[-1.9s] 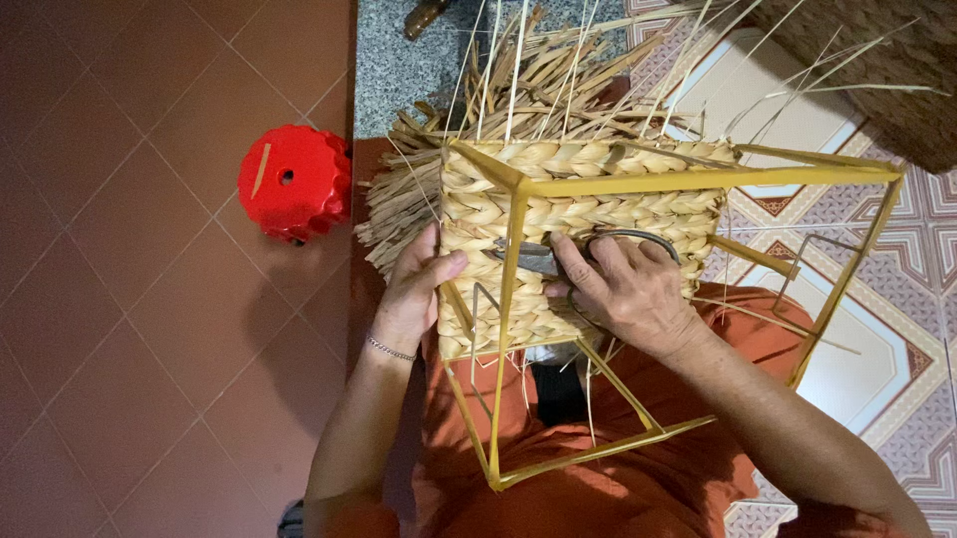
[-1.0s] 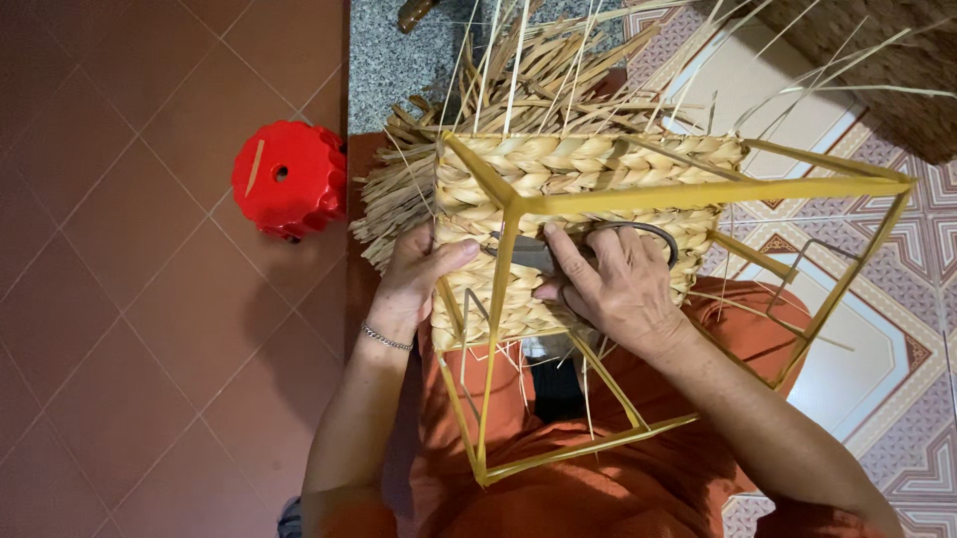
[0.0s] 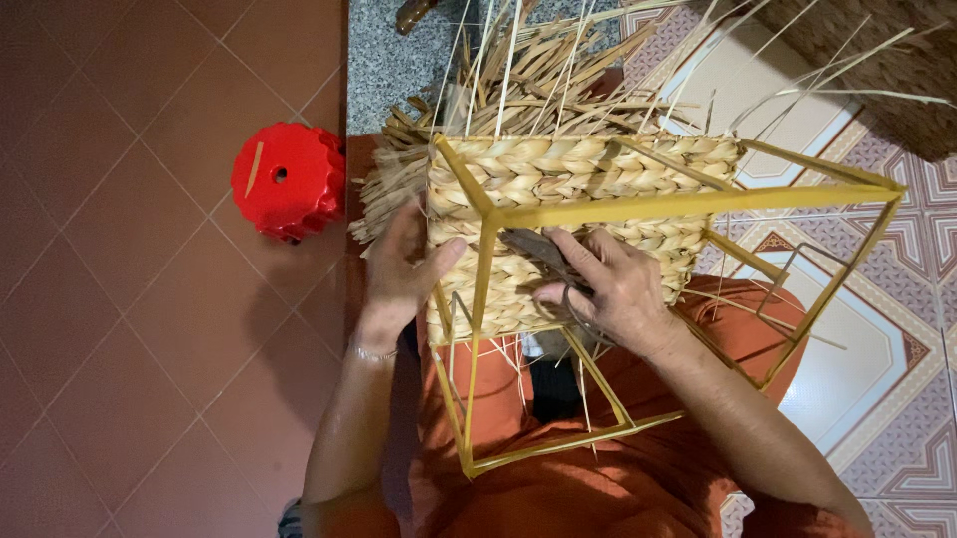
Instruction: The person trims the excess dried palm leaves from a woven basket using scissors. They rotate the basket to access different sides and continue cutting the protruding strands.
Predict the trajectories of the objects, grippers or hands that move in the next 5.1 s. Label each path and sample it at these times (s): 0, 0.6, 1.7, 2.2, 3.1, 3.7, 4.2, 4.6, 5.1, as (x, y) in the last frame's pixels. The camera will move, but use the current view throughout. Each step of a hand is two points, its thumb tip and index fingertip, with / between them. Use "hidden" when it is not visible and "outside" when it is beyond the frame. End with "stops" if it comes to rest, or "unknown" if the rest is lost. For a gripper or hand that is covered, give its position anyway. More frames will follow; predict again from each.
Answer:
black metal scissors: (562, 269) (577, 278) (560, 269) (559, 266) (562, 263) (608, 263) (597, 251) (590, 246) (583, 253)
left hand: (460, 245)/(436, 197) (432, 272)/(438, 246) (489, 248)/(491, 246) (493, 247)/(490, 242) (453, 223)/(449, 218) (461, 234)/(443, 207) (537, 182)/(547, 161) (554, 159)/(541, 136) (535, 167)/(536, 163)
right hand: (539, 301)/(554, 227) (559, 287)/(559, 250) (538, 290)/(539, 240) (539, 292)/(538, 240) (538, 288)/(546, 231) (584, 260)/(607, 213) (579, 267)/(594, 224) (581, 267)/(581, 223) (580, 272)/(574, 227)

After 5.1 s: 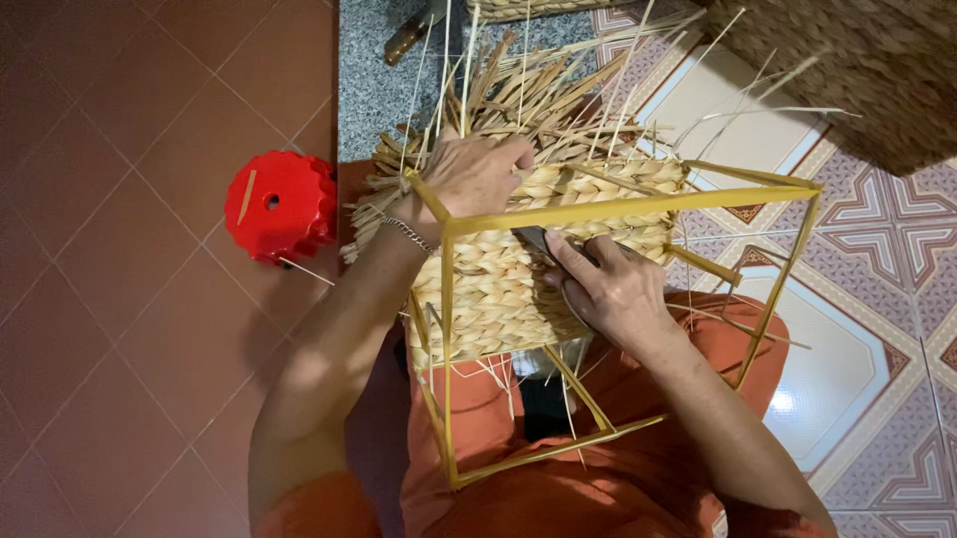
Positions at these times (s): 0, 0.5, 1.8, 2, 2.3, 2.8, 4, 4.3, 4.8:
yellow basket frame with woven base: (547, 262) (547, 265) (547, 262) (544, 263) (543, 262) (542, 259) (585, 261) (587, 261) (575, 264)
black metal scissors: (562, 260) (552, 258) (552, 255) (548, 256) (549, 254) (590, 263) (645, 315) (643, 319) (619, 319)
left hand: (514, 178)/(515, 175) (508, 187)/(514, 188) (509, 196)/(503, 195) (510, 199)/(503, 195) (510, 194)/(503, 192) (512, 171)/(508, 158) (546, 176)/(530, 161) (578, 243)/(597, 222) (571, 238)/(576, 238)
right hand: (561, 279)/(552, 235) (540, 283)/(546, 239) (545, 272)/(549, 221) (526, 270)/(543, 218) (521, 277)/(544, 218) (564, 286)/(587, 228) (627, 342)/(646, 288) (623, 345)/(643, 290) (600, 345)/(617, 289)

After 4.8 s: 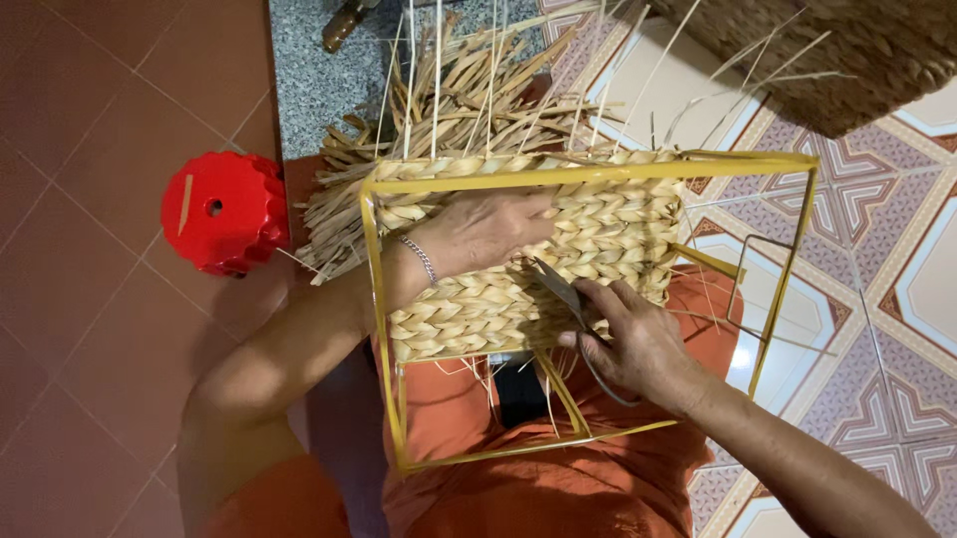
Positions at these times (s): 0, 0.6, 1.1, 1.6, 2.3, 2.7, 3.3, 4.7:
yellow basket frame with woven base: (535, 257) (534, 261) (535, 262) (536, 260) (535, 261) (534, 261) (540, 259) (515, 240)
black metal scissors: (583, 309) (573, 269) (569, 262) (566, 272) (591, 274) (583, 278) (663, 259) (888, 427)
left hand: (529, 230)/(534, 231) (529, 215)/(539, 212) (533, 216)/(543, 211) (528, 199)/(540, 200) (510, 249)/(500, 252) (515, 246)/(503, 250) (458, 254)/(455, 255) (383, 230)/(393, 215)
right hand: (567, 337)/(579, 279) (560, 303)/(570, 244) (554, 295)/(569, 239) (555, 288)/(564, 236) (597, 309)/(575, 250) (584, 306)/(571, 249) (639, 269)/(644, 225) (912, 450)/(880, 416)

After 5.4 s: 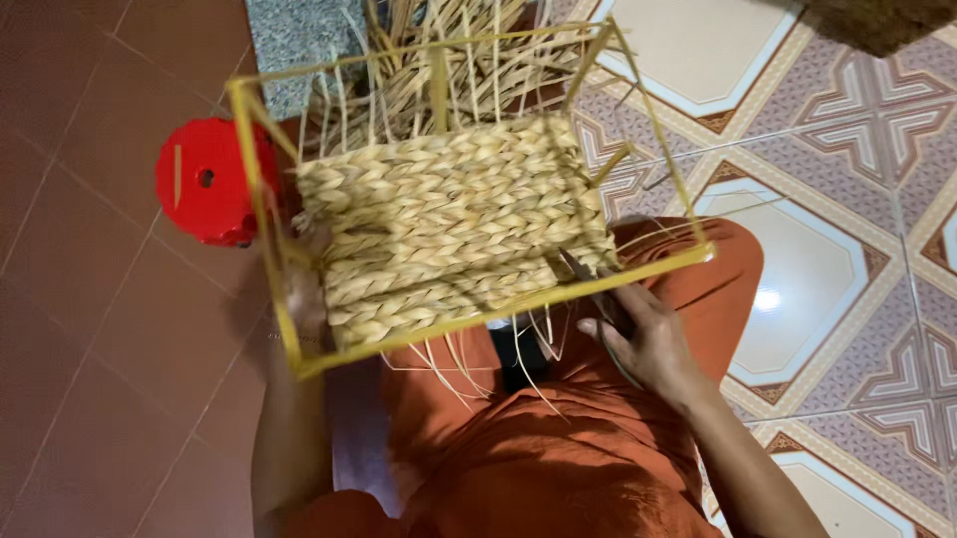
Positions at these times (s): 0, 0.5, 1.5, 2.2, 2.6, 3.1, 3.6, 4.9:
yellow basket frame with woven base: (453, 227) (450, 210) (588, 258) (592, 266) (594, 265) (594, 264) (595, 262) (597, 255)
black metal scissors: (610, 306) (615, 292) (673, 389) (674, 401) (678, 364) (659, 361) (660, 352) (692, 391)
left hand: (313, 216)/(320, 190) (314, 249)/(334, 227) (323, 214)/(325, 193) (611, 302)/(621, 303) (631, 292)/(616, 294) (599, 304)/(604, 305) (608, 306)/(612, 301) (620, 321)/(621, 295)
right hand: (585, 325)/(603, 272) (606, 312)/(612, 263) (670, 405)/(684, 365) (665, 418)/(684, 376) (646, 388)/(685, 336) (639, 373)/(669, 327) (635, 371)/(670, 319) (676, 413)/(699, 365)

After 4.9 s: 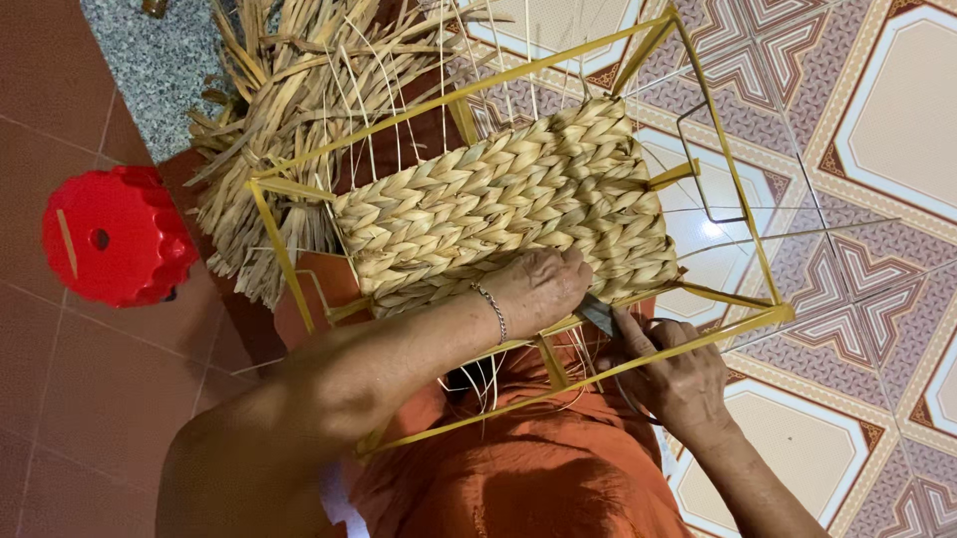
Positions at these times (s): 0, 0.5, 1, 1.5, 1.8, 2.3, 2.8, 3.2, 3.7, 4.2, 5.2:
yellow basket frame with woven base: (508, 221) (508, 219) (513, 230) (524, 241) (520, 140) outside outside outside (258, 33) (405, 82) (500, 101)
black metal scissors: (622, 335) (620, 327) (610, 330) (607, 327) (656, 308) (694, 288) (795, 50) outside (623, 82) (644, 134) (805, 202)
left hand: (545, 282)/(540, 256) (554, 284)/(560, 273) (540, 253)/(564, 237) (467, 125)/(448, 148) (430, 54)/(425, 70) outside outside unknown
right hand: (614, 359)/(621, 310) (615, 349)/(616, 302) (595, 345)/(608, 299) (604, 347)/(609, 297) (652, 323)/(660, 277) (670, 288)/(700, 239) outside outside (590, 77)/(610, 41) (647, 111)/(646, 101) (787, 218)/(806, 211)

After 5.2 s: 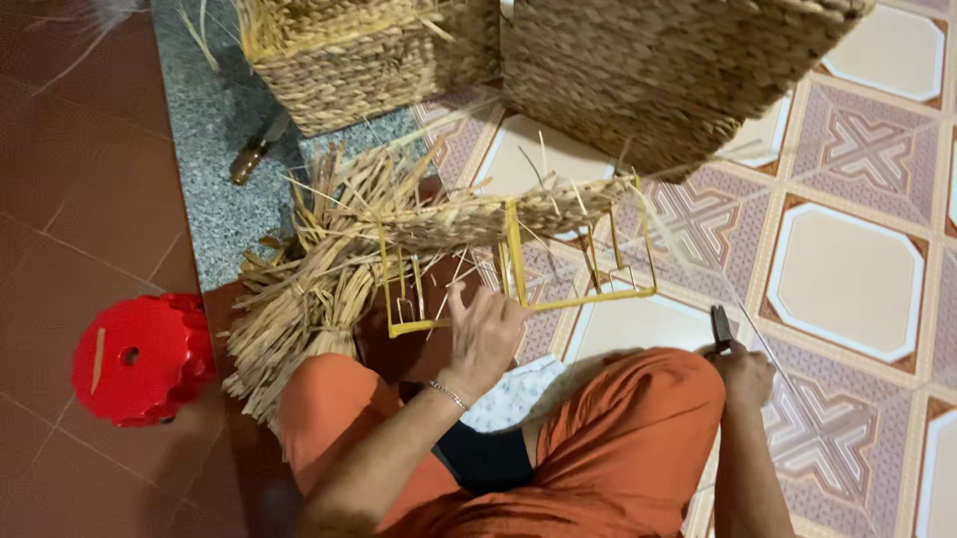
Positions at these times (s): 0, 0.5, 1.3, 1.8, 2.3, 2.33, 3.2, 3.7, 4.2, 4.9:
black metal scissors: (725, 338) (725, 358) stops
left hand: (529, 314)/(514, 320) (526, 321)/(515, 324) (546, 322)/(550, 314) (548, 323)/(538, 317) (544, 322)/(535, 313) (543, 322)/(536, 309) (493, 347)/(508, 332) (508, 330)/(498, 329) (500, 328)/(499, 323) (410, 340)/(416, 335)
right hand: (716, 351)/(729, 346) (556, 330)/(550, 314) (577, 309)/(569, 310) (635, 299)/(626, 310) (595, 303)/(589, 298) (595, 304)/(590, 298) (509, 241)/(515, 247) (501, 242)/(515, 253) (516, 297)/(534, 313) (511, 303)/(532, 311)

